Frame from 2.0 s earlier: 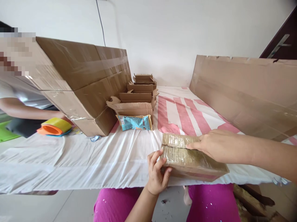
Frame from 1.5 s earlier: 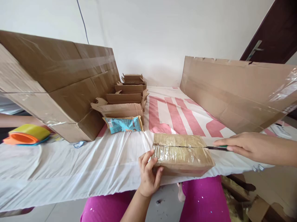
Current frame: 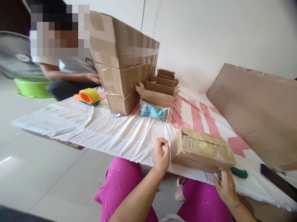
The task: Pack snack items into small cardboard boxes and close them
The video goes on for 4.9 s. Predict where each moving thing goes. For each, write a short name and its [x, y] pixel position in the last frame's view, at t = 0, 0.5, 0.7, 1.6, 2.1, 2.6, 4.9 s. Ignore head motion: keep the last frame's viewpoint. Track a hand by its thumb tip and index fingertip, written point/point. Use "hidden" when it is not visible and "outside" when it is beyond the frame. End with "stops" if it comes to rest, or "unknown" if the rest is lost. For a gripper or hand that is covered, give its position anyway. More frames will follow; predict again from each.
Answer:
small taped cardboard box: [202, 151] [202, 151] [202, 151] [205, 149] [206, 158] [207, 156] [197, 164]
red snack packet: hidden hidden hidden hidden [207, 155] [207, 155] [294, 130]
small white paper scrap: hidden [210, 190] [244, 175] hidden hidden hidden hidden
left hand: [167, 144]/[169, 145] [203, 193]/[209, 196] [199, 186]/[205, 190] [181, 156]/[180, 141] [182, 161]/[184, 156] [174, 159]/[184, 154] [178, 166]/[164, 135]
right hand: [212, 174]/[215, 168] [214, 185]/[212, 190] [248, 176]/[244, 179] [237, 161]/[232, 152] [225, 175]/[221, 166] [231, 155]/[228, 152] [282, 143]/[274, 142]

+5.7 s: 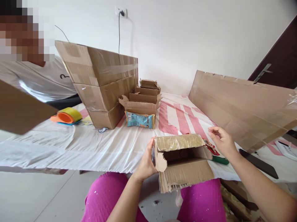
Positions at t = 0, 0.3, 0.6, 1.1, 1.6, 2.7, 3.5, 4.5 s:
right hand: [209, 132]/[208, 130] [177, 145]/[174, 137] [173, 143]/[170, 141] [178, 146]/[177, 152] [192, 155]/[190, 162] [177, 145]/[175, 140] [172, 139]/[170, 140] [173, 138]/[171, 137]

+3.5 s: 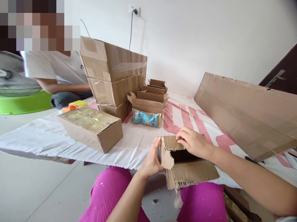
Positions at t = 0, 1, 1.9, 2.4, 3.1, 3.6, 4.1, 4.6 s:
small taped cardboard box: [187, 160] [187, 160] [187, 159] [187, 158] [187, 160] [186, 154] [182, 149] [184, 148]
left hand: [170, 166]/[160, 139] [171, 166]/[160, 138] [169, 164]/[159, 138] [169, 163]/[160, 137] [169, 165]/[162, 138] [167, 161]/[157, 136] [168, 158]/[156, 134] [167, 158]/[156, 134]
right hand: [179, 139]/[178, 141] [182, 139]/[180, 138] [184, 139]/[179, 136] [179, 138]/[177, 144] [198, 149]/[194, 151] [199, 147]/[197, 140] [188, 153]/[188, 158] [203, 139]/[210, 144]

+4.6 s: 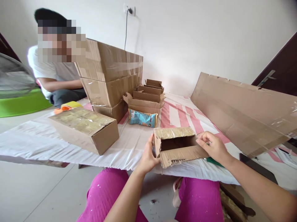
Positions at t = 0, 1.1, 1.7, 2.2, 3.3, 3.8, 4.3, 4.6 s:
right hand: [198, 138]/[205, 142] [183, 138]/[184, 136] [183, 133]/[182, 136] [189, 141]/[189, 143] [193, 125]/[193, 124] [188, 122]/[191, 119] [186, 121]/[190, 119] [185, 122]/[189, 119]

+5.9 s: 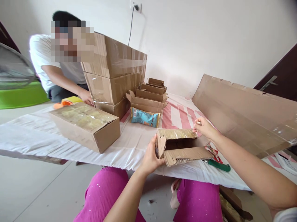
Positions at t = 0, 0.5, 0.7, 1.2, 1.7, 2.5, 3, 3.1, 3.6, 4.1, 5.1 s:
right hand: [192, 126]/[195, 122] [191, 133]/[188, 126] [189, 132]/[186, 127] [191, 131]/[190, 126] [190, 131]/[189, 127] [191, 140]/[190, 135] [191, 136]/[190, 133] [191, 136]/[190, 133] [193, 133]/[191, 130] [189, 133]/[189, 132] [193, 130]/[193, 132]

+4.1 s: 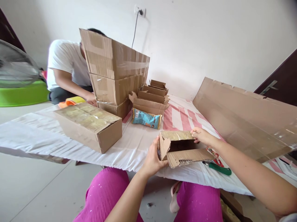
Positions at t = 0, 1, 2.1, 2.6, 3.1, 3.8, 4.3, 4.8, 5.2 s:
small taped cardboard box: [185, 148] [187, 150] [186, 149] [186, 148] [187, 162] [190, 198] [184, 172] [184, 171] [180, 172]
left hand: [170, 161]/[158, 136] [170, 163]/[161, 137] [170, 162]/[160, 137] [171, 161]/[160, 136] [186, 158]/[191, 154] [195, 192]/[199, 185] [185, 146]/[184, 143] [179, 150]/[176, 150] [170, 181]/[172, 157]
right hand: [191, 135]/[191, 135] [195, 132]/[194, 134] [193, 133]/[193, 135] [193, 132]/[195, 131] [197, 145]/[196, 143] [216, 175]/[215, 165] [226, 173]/[224, 173] [217, 213]/[214, 220] [200, 220]/[199, 221]

